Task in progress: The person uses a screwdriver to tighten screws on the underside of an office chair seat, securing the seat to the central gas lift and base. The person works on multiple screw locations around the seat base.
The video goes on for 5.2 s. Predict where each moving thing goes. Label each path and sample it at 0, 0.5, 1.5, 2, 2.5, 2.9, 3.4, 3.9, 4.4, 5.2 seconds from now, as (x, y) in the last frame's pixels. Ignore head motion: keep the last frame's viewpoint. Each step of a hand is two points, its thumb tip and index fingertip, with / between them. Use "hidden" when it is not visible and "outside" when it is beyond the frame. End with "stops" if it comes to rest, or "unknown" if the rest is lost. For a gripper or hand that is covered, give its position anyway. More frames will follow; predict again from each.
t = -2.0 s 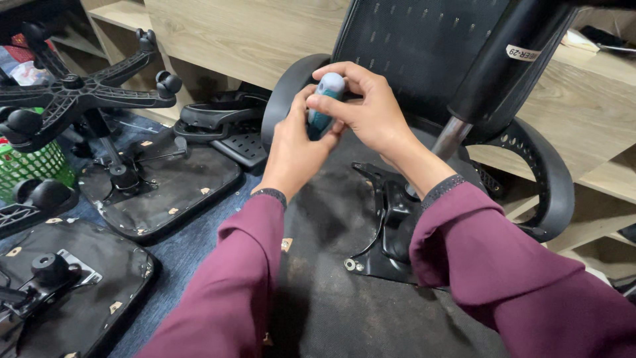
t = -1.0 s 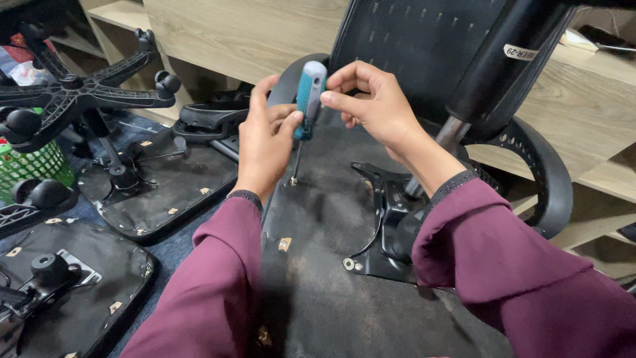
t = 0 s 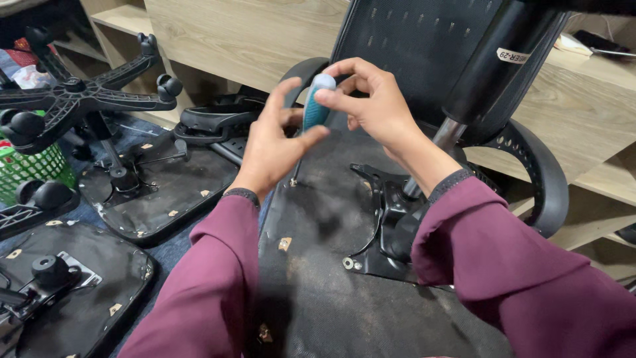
teal and gray screwdriver: (315, 111) (314, 115) (320, 120) (317, 119) (320, 122) (317, 117) (313, 118) (313, 117) (318, 122) (318, 125)
left hand: (324, 135)/(297, 80) (315, 125)/(284, 83) (334, 138)/(311, 94) (322, 139)/(288, 89) (321, 139)/(302, 93) (321, 140)/(295, 90) (316, 138)/(292, 95) (320, 138)/(292, 95) (324, 144)/(290, 104) (321, 146)/(291, 103)
right hand: (320, 97)/(323, 80) (320, 103)/(327, 92) (307, 106)/(343, 102) (308, 109)/(329, 88) (311, 104)/(314, 84) (314, 100)/(319, 80) (313, 103)/(310, 74) (314, 101)/(313, 76) (314, 104)/(316, 86) (311, 109)/(313, 86)

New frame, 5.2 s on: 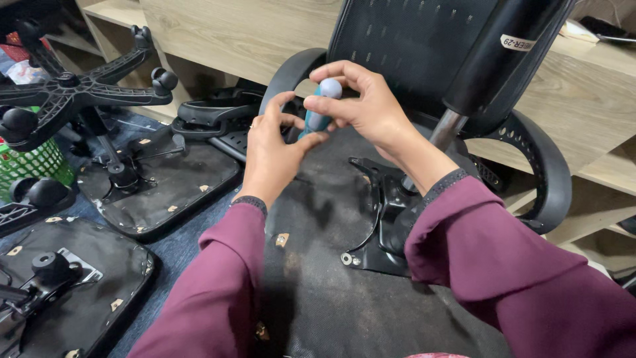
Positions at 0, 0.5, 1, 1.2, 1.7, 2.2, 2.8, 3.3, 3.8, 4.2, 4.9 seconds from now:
teal and gray screwdriver: (317, 117) (318, 110) (324, 115) (331, 115) (320, 111) (323, 116) stops
left hand: (320, 139)/(289, 95) (322, 131)/(303, 88) (327, 137)/(302, 91) (326, 131)/(303, 94) (321, 129)/(296, 83) (329, 145)/(307, 93) (325, 143)/(301, 94) (321, 142)/(299, 95) (326, 143)/(295, 90) (327, 143)/(306, 92) (327, 142)/(299, 94)
right hand: (310, 101)/(312, 76) (321, 97)/(315, 71) (323, 100)/(328, 80) (333, 106)/(329, 79) (328, 100)/(332, 77) (320, 103)/(337, 86) (320, 104)/(326, 80) (323, 109)/(319, 79) (323, 109)/(323, 79) (324, 107)/(325, 80) (328, 117)/(326, 89)

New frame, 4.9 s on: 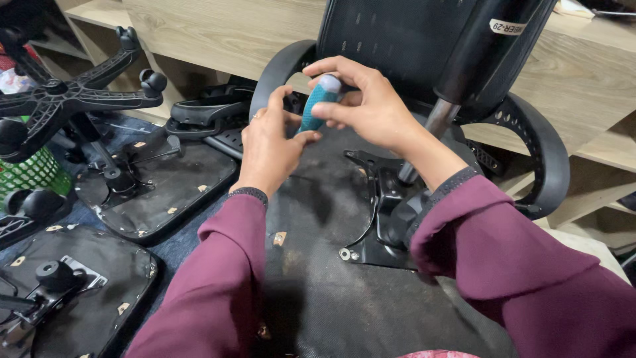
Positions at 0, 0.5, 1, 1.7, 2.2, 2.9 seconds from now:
teal and gray screwdriver: (314, 111) (315, 105) (322, 115) (444, 165) (538, 238) (513, 283)
left hand: (318, 137)/(288, 88) (310, 135)/(297, 100) (308, 134)/(301, 105) (305, 201)/(293, 177) (292, 223)/(299, 205) (274, 260)/(269, 248)
right hand: (317, 110)/(313, 81) (309, 106)/(310, 79) (315, 107)/(337, 95) (491, 153)/(493, 139) (599, 220)/(569, 223) (548, 238)/(518, 241)

